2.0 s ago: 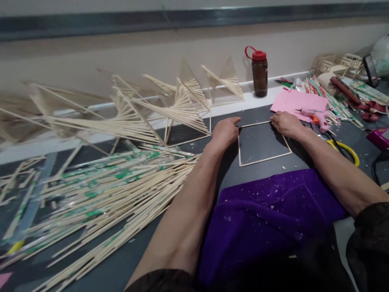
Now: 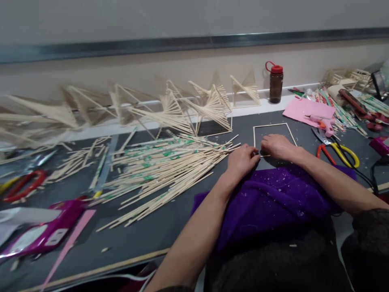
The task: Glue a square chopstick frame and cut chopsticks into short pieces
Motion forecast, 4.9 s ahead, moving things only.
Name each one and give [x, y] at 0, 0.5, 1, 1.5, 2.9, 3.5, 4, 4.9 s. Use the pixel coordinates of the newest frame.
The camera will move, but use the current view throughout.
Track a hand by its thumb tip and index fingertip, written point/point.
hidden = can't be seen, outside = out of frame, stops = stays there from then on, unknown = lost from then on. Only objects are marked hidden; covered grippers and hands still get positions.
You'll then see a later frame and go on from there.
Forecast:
right hand: [265, 149]/[265, 150] [298, 112]/[297, 113] [275, 162]/[273, 162] [299, 150]/[298, 147] [298, 148]/[296, 149] [298, 148]/[296, 150] [298, 148]/[296, 150] [300, 149]/[299, 148]

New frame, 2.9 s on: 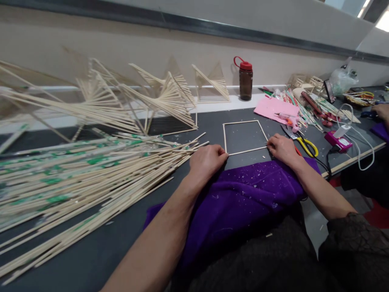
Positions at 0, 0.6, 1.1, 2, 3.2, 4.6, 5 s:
left hand: [225, 155]/[223, 157] [224, 154]/[224, 157] [224, 155]/[223, 157] [226, 154]/[223, 156] [218, 134]/[218, 133] unknown
right hand: [270, 145]/[268, 146] [270, 145]/[268, 147] [270, 145]/[268, 147] [271, 145]/[270, 145] [153, 167]/[164, 166] [127, 171]/[134, 171] [128, 162]/[126, 161]

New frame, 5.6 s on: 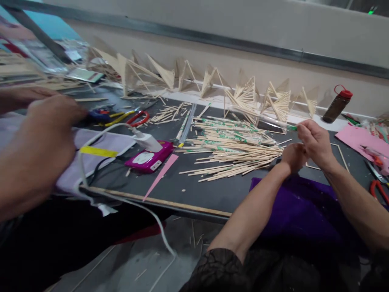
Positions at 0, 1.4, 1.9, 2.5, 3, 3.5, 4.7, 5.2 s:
bunch of wooden chopsticks: [277, 122] [295, 127] [290, 129] [287, 128] [305, 142] [306, 135] [289, 132] [294, 150]
clear and green chopstick wrapper: [280, 122] [300, 130] [304, 136] [300, 239] [313, 253] hidden hidden hidden
right hand: [298, 127]/[296, 133] [314, 140]/[309, 146] [316, 142]/[313, 149] [335, 278]/[336, 281] [327, 255]/[329, 263] [319, 149]/[316, 146] [257, 141]/[256, 143] [290, 129]/[287, 131]

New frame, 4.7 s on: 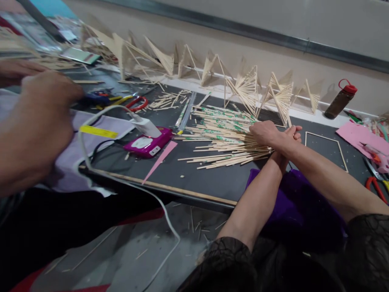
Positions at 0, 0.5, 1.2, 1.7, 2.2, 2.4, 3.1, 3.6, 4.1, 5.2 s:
bunch of wooden chopsticks: [290, 126] [293, 144] [281, 125] [293, 132] [300, 133] [289, 130] [273, 125] [283, 128] [288, 131] [304, 139]
wooden chopstick: hidden [256, 96] [292, 127] [302, 130] [306, 126] [299, 125] [284, 122] [298, 129] [301, 128] [311, 133]
clear and green chopstick wrapper: hidden [249, 93] [292, 130] [301, 132] [308, 135] [304, 136] [318, 210] [323, 244] hidden hidden
left hand: [295, 127]/[301, 129] [293, 115]/[298, 124] [283, 111]/[287, 115] [300, 119]/[300, 123] [316, 129]/[313, 133] [300, 116]/[300, 121] [272, 113]/[280, 115] [288, 115]/[295, 118] [297, 118]/[303, 122] [311, 130]/[318, 131]
right hand: [256, 133]/[256, 135] [290, 122]/[287, 124] [310, 151]/[309, 155] [311, 146]/[308, 153] [313, 144]/[309, 150] [311, 146]/[308, 153] [350, 261]/[355, 271] [349, 270]/[346, 268] [315, 146]/[311, 150] [313, 151]/[311, 160]

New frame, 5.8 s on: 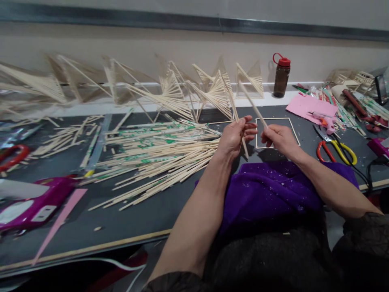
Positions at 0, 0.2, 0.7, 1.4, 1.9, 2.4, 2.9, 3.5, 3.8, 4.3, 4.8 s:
bunch of wooden chopsticks: [239, 128] [250, 131] [244, 122] [238, 115] [237, 118] [242, 118] [229, 117] [230, 129] [238, 132] [233, 125] [235, 125]
wooden chopstick: [255, 109] [253, 116] [245, 111] [242, 102] [237, 115] hidden hidden hidden hidden hidden hidden
left hand: [248, 118]/[253, 119] [258, 130]/[260, 133] [252, 126]/[247, 113] [249, 111]/[253, 108] [242, 104]/[253, 109] [246, 113]/[248, 127] [240, 110]/[245, 127] [220, 104]/[226, 123] [227, 103]/[235, 122] [224, 104]/[230, 105] [225, 103]/[232, 103]
right hand: [263, 129]/[262, 140] [269, 123]/[265, 123] [268, 127]/[268, 132] [258, 131]/[258, 141] [251, 141]/[252, 150] [261, 129]/[261, 137] [260, 132]/[261, 140] [254, 145]/[253, 154] [249, 155]/[252, 162] [249, 152]/[251, 158] [249, 155]/[250, 161]

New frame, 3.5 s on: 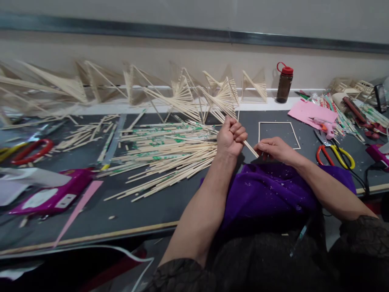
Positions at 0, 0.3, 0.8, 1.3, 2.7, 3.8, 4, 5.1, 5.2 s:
bunch of wooden chopsticks: [235, 131] [242, 134] [238, 127] [240, 128] [235, 119] [259, 131] [274, 154] [271, 168] [271, 168]
wooden chopstick: hidden hidden hidden hidden hidden [269, 145] [267, 142] [264, 160] [263, 157]
left hand: [227, 108]/[232, 125] [234, 108]/[240, 125] [231, 108]/[236, 110] [232, 108]/[238, 108] [237, 110]/[240, 120] [266, 134]/[265, 141] [280, 157]/[279, 161] [279, 138]/[278, 141] [277, 136]/[275, 139]
right hand: [256, 146]/[255, 155] [251, 156]/[254, 162] [252, 153]/[253, 159] [251, 155]/[252, 162] [267, 131]/[262, 129] [291, 110]/[291, 119] [293, 108]/[293, 117] [275, 124]/[277, 128] [277, 122]/[277, 125]

